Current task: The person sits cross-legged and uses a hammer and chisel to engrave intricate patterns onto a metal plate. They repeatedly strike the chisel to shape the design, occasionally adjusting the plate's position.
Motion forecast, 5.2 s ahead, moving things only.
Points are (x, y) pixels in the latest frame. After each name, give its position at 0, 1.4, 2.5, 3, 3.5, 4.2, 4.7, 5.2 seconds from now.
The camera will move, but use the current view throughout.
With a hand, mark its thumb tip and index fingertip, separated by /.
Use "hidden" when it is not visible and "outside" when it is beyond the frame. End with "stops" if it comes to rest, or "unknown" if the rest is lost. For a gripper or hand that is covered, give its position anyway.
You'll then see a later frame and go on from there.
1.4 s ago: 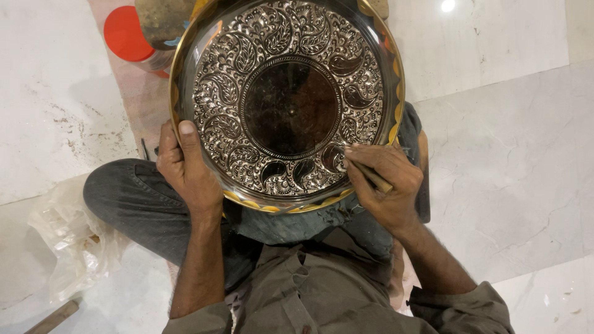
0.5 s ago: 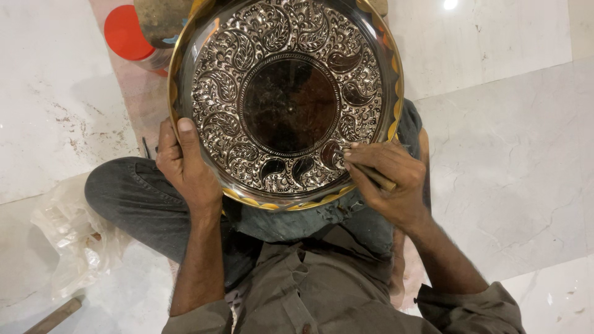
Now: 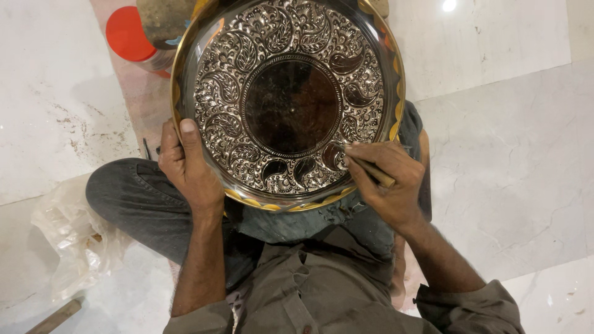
right hand: (348, 159)/(349, 149) (347, 160)/(347, 150) (348, 164)/(348, 154) (346, 163)/(345, 152) (347, 169)/(346, 160) (346, 164)/(347, 153) (347, 167)/(345, 158) (345, 170)/(346, 162)

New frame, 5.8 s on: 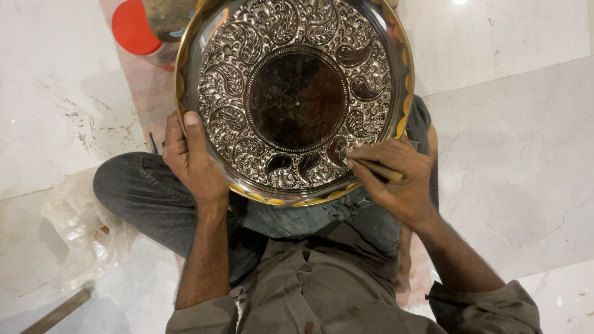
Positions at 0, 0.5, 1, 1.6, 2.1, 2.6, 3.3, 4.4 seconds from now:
small engraving chisel: (378, 168) (378, 170) (381, 169) (377, 170) (380, 171) (383, 171) (379, 172) (413, 183)
left hand: (188, 115)/(207, 115) (187, 115)/(205, 116) (189, 116)/(207, 113) (189, 115)/(208, 115) (189, 115)/(206, 113) (190, 116)/(207, 115) (188, 114)/(206, 113) (185, 66)/(193, 68)
right hand: (351, 163)/(351, 153) (352, 167)/(351, 158) (354, 166)/(353, 157) (351, 167)/(350, 158) (354, 171)/(352, 162) (354, 170)/(353, 162) (354, 173)/(351, 163) (387, 161)/(393, 150)

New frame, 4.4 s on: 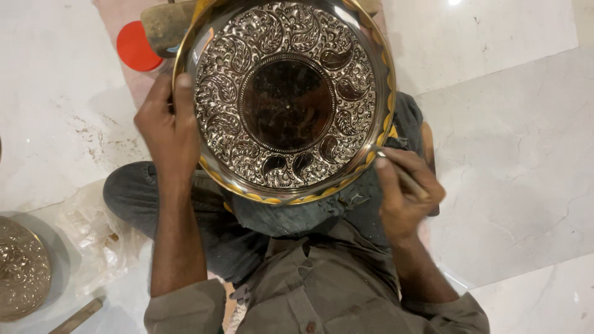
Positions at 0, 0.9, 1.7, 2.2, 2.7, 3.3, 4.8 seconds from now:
small engraving chisel: (407, 178) (346, 195) (292, 160) (266, 148) (261, 149) (275, 137) (375, 155)
left hand: (184, 79)/(192, 80) (319, 208)/(339, 187) (288, 163)/(301, 156) (257, 149)/(271, 135) (245, 137)/(258, 126) (285, 153)/(269, 115) (228, 95)/(210, 66)
right hand: (380, 158)/(385, 148) (313, 196)/(323, 153) (416, 210)/(402, 199) (475, 232)/(481, 226) (527, 228)/(533, 236) (514, 254)/(510, 260) (353, 148)/(358, 139)

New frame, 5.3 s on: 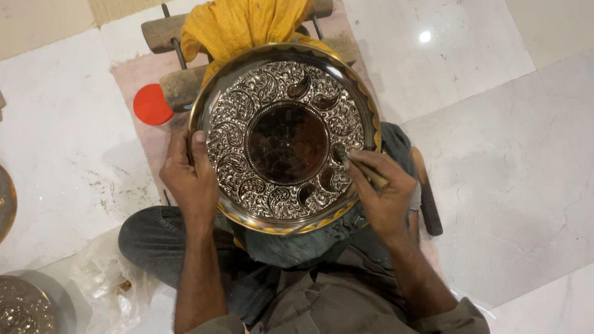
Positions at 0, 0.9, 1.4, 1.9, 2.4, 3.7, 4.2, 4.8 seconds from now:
small engraving chisel: (366, 171) (362, 175) (357, 180) (355, 183) (356, 186) (352, 193) (352, 194) (363, 193)
left hand: (199, 131)/(201, 134) (209, 108)/(206, 92) (209, 113)/(207, 100) (206, 117)/(204, 105) (206, 116)/(203, 104) stops
right hand: (349, 164)/(351, 151) (345, 167)/(349, 152) (343, 168)/(347, 157) (341, 170)/(344, 161) (341, 173)/(342, 163) (339, 176)/(345, 168) (337, 177)/(342, 170) (343, 176)/(347, 168)

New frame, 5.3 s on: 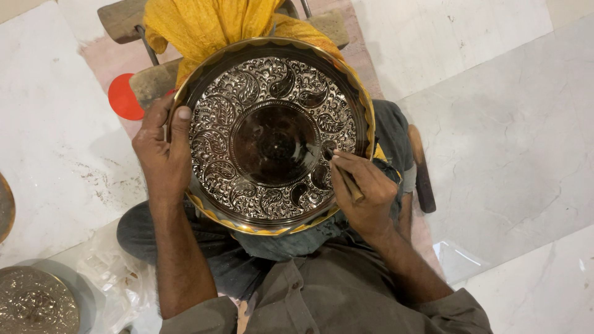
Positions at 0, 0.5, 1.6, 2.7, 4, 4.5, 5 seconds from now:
small engraving chisel: (347, 179) (348, 181) (348, 184) (363, 187) (353, 192) stops
left hand: (184, 108)/(181, 92) (185, 108)/(182, 94) (185, 109)/(181, 94) (184, 108)/(183, 94) (196, 87)/(189, 69) stops
right hand: (332, 166)/(337, 158) (333, 168)/(336, 161) (333, 168)/(338, 162) (344, 171)/(350, 164) (333, 182)/(339, 173) stops

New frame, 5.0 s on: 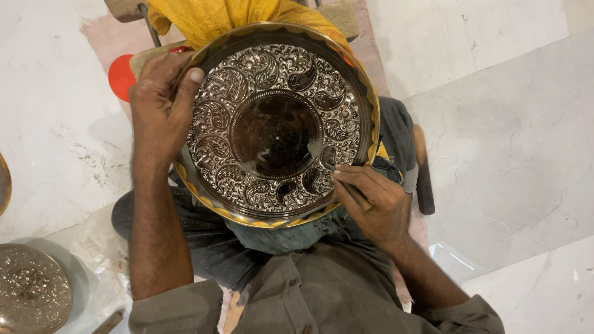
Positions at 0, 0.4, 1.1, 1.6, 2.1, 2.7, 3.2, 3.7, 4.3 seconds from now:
small engraving chisel: (354, 192) (359, 192) (354, 193) (359, 193) (360, 188) (360, 187) (366, 186) (363, 187) (375, 182)
right hand: (333, 182)/(337, 173) (337, 181)/(341, 172) (335, 181)/(339, 174) (338, 181)/(341, 174) (339, 178)/(341, 169) (339, 180)/(339, 171) (343, 178)/(343, 170) (341, 179)/(341, 171) (351, 177)/(352, 168)

